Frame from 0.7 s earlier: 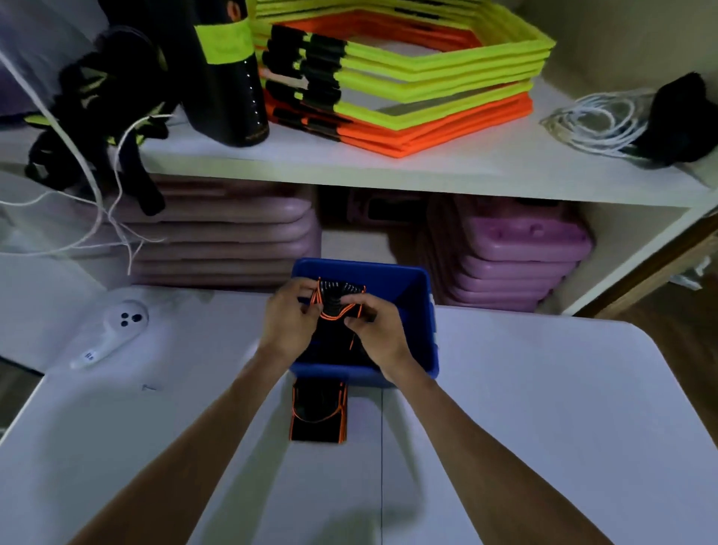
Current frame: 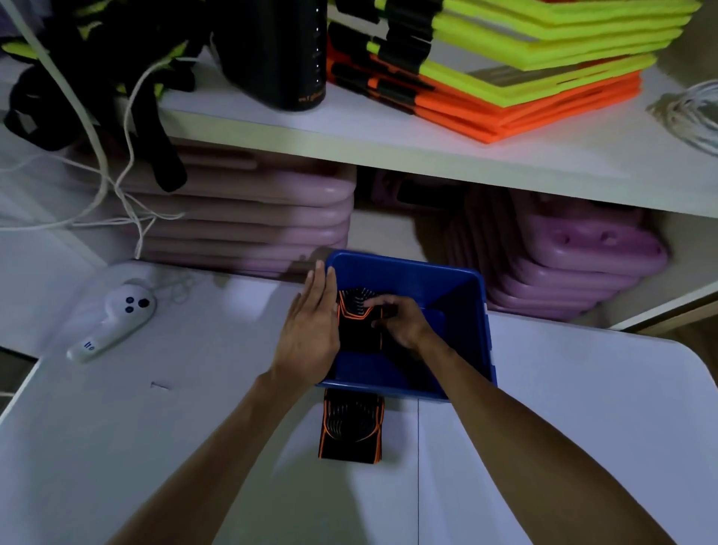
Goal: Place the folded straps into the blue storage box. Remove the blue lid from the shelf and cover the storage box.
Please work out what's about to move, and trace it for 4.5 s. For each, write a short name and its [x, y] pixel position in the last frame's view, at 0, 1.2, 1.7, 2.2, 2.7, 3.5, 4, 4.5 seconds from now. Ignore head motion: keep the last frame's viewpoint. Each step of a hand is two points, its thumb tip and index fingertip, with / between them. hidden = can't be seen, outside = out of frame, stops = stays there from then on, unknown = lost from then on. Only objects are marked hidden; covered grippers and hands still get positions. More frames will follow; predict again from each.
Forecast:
folded black strap with orange trim: [351, 426] [360, 437] [396, 458] [423, 338] [406, 326] [448, 363] hidden hidden
left hand: [334, 305]/[328, 268] [347, 470]/[354, 427] [342, 455]/[342, 402] [356, 321]/[337, 284] [355, 322]/[349, 285] [461, 270]/[426, 217] unknown
right hand: [377, 327]/[366, 309] [373, 418]/[371, 435] [413, 445]/[421, 429] [448, 318]/[449, 310] [433, 325]/[425, 323] [495, 251]/[505, 237] unknown

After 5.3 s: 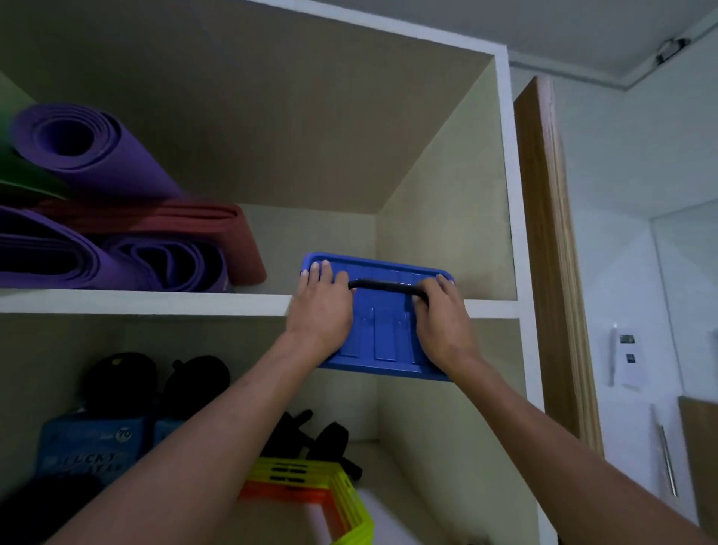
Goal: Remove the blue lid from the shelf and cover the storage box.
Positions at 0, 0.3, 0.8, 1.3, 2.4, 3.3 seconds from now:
blue lid with black handle: [380, 317] [311, 492] outside outside outside outside
left hand: [349, 283]/[339, 273] [259, 463]/[252, 408] outside outside outside outside
right hand: [420, 295]/[415, 297] [366, 448]/[363, 397] outside outside outside outside

